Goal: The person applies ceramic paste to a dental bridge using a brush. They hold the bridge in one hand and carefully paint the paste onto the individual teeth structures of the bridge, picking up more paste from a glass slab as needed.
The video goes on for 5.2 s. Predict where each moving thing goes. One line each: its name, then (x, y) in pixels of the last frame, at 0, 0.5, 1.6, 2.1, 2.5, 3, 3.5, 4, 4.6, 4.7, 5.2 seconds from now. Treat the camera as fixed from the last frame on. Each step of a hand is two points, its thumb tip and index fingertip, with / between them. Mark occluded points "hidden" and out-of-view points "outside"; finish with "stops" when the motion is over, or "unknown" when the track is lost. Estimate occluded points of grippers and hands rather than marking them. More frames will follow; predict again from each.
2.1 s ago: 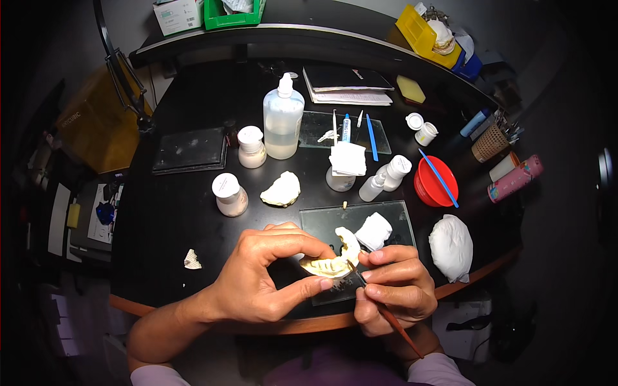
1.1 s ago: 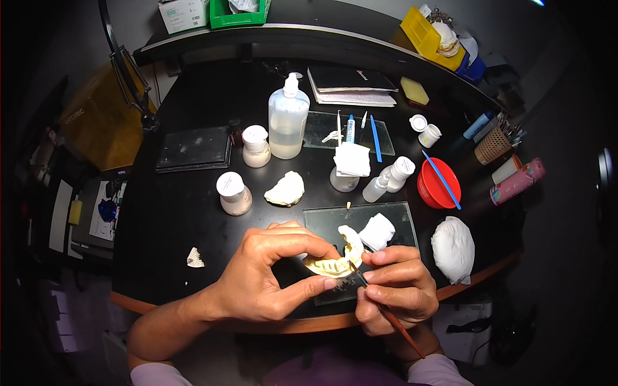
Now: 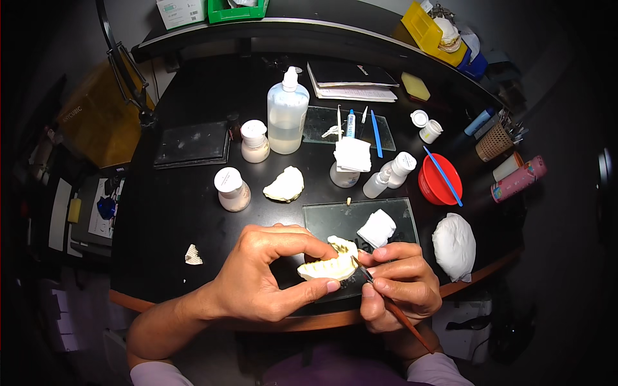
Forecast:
cream plaster dental arch model with bridge: (333, 264) (335, 263) hidden (349, 267) (348, 267) (348, 267) (348, 267) (347, 268) (336, 268) (335, 268) (330, 269)
right hand: (358, 283)/(372, 279) (357, 286)/(371, 283) (360, 293)/(374, 292) (361, 292)/(379, 290) (361, 292)/(380, 289) (361, 292)/(380, 289) (361, 291)/(377, 288) (361, 291)/(377, 288) (359, 285)/(376, 281) stops

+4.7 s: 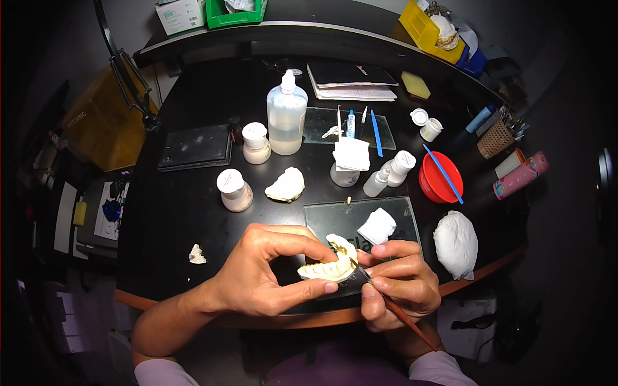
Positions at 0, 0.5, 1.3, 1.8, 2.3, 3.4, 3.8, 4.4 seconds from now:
cream plaster dental arch model with bridge: (334, 265) (330, 267) (320, 249) (324, 232) (354, 190) (342, 207) (353, 222) (350, 226)
fine brush with reddish-brown handle: (393, 306) (393, 307) (471, 175) (499, 249) (446, 232) (423, 261) (419, 266) (417, 267)
left hand: (329, 289)/(332, 264) (325, 291)/(330, 265) (320, 269)/(320, 248) (324, 252)/(327, 235) (354, 211)/(351, 190) (342, 222)/(344, 207) (347, 241)/(348, 223) (351, 245)/(347, 229)
right hand: (358, 282)/(372, 278) (359, 282)/(374, 279) (447, 174)/(449, 175) (478, 236)/(478, 236) (413, 214)/(421, 197) (390, 238)/(397, 224) (387, 248)/(399, 239) (388, 249)/(397, 243)

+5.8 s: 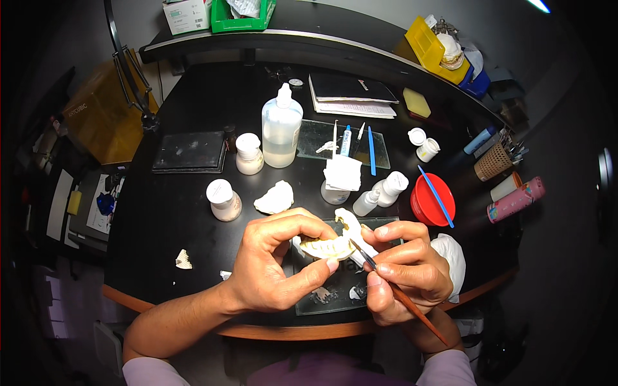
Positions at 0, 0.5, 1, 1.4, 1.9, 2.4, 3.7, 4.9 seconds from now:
cream plaster dental arch model with bridge: (335, 245) (333, 244) (333, 245) (341, 247) (346, 249) (330, 251) (322, 251) (322, 250)
fine brush with reddish-brown handle: (398, 292) (396, 291) (396, 291) (401, 293) (400, 297) (399, 293) (391, 297) (387, 301)
right hand: (364, 270)/(377, 267) (363, 269)/(375, 265) (363, 270)/(374, 264) (367, 273)/(382, 266) (366, 279)/(381, 274) (365, 269)/(378, 263) (357, 273)/(368, 270) (356, 278)/(367, 275)

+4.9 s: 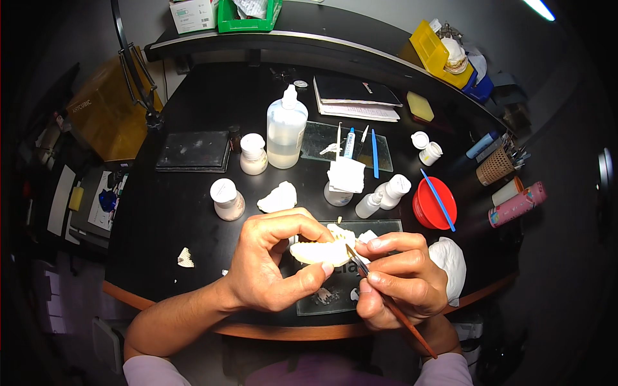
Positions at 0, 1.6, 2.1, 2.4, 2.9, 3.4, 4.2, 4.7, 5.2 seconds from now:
cream plaster dental arch model with bridge: (325, 251) (342, 255) (338, 256) (337, 254) (333, 256) (336, 254) (348, 255) (352, 255) (346, 257)
fine brush with reddish-brown handle: (389, 302) (392, 310) (392, 308) (391, 308) (388, 307) (392, 308) (396, 311) stops
left hand: (323, 269)/(326, 249) (329, 276)/(338, 252) (329, 275)/(337, 252) (330, 275)/(336, 252) (332, 274)/(336, 251) (330, 275)/(337, 251) (335, 277)/(344, 253) stops
right hand: (359, 279)/(370, 276) (359, 294)/(373, 284) (359, 286)/(372, 281) (358, 285)/(372, 282) (357, 281)/(367, 281) (362, 285)/(375, 283) (365, 290)/(379, 285) (368, 286)/(384, 282) (368, 283)/(382, 281)

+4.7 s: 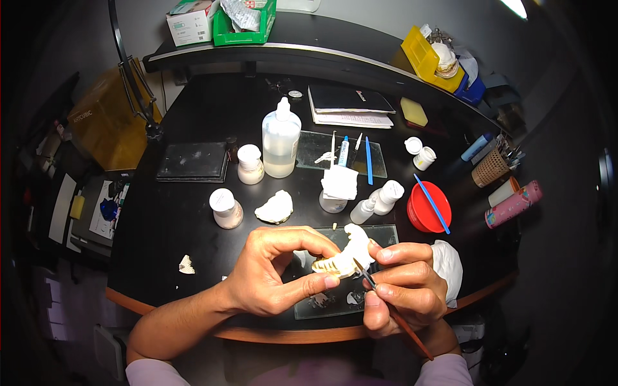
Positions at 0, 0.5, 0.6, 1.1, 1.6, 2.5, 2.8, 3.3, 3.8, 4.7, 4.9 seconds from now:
cream plaster dental arch model with bridge: (346, 260) (339, 262) (337, 262) (332, 263) (331, 264) (338, 261) stops
right hand: (361, 289)/(375, 285) (361, 286)/(374, 283) (361, 285)/(374, 281) (353, 290)/(361, 289) (351, 294)/(361, 290) (357, 295)/(370, 290) stops

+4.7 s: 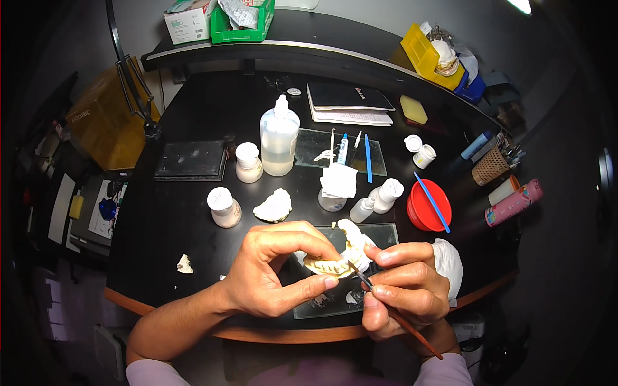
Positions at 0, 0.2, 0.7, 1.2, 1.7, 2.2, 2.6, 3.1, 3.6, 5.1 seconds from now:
cream plaster dental arch model with bridge: (339, 262) (338, 262) (334, 262) (330, 262) (334, 261) (344, 261) (351, 261) (348, 258) (341, 248) (341, 253)
fine brush with reddish-brown handle: (394, 313) (393, 314) (390, 312) (388, 311) (390, 312) (391, 312) (401, 313) (407, 301) (402, 299) (402, 308)
left hand: (329, 284)/(335, 264) (330, 282)/(336, 261) (331, 284)/(336, 261) (329, 284)/(334, 260) (329, 283)/(336, 259) (333, 283)/(340, 261) (334, 286)/(340, 265) (334, 281)/(339, 260) (326, 268)/(332, 249) (328, 275)/(332, 255)
right hand: (364, 293)/(374, 288) (360, 293)/(373, 287) (360, 291)/(369, 287) (360, 288)/(366, 287) (362, 290)/(370, 288) (357, 294)/(373, 288) (366, 298)/(381, 291) (380, 282)/(395, 270) (368, 274)/(379, 265) (364, 283)/(374, 277)

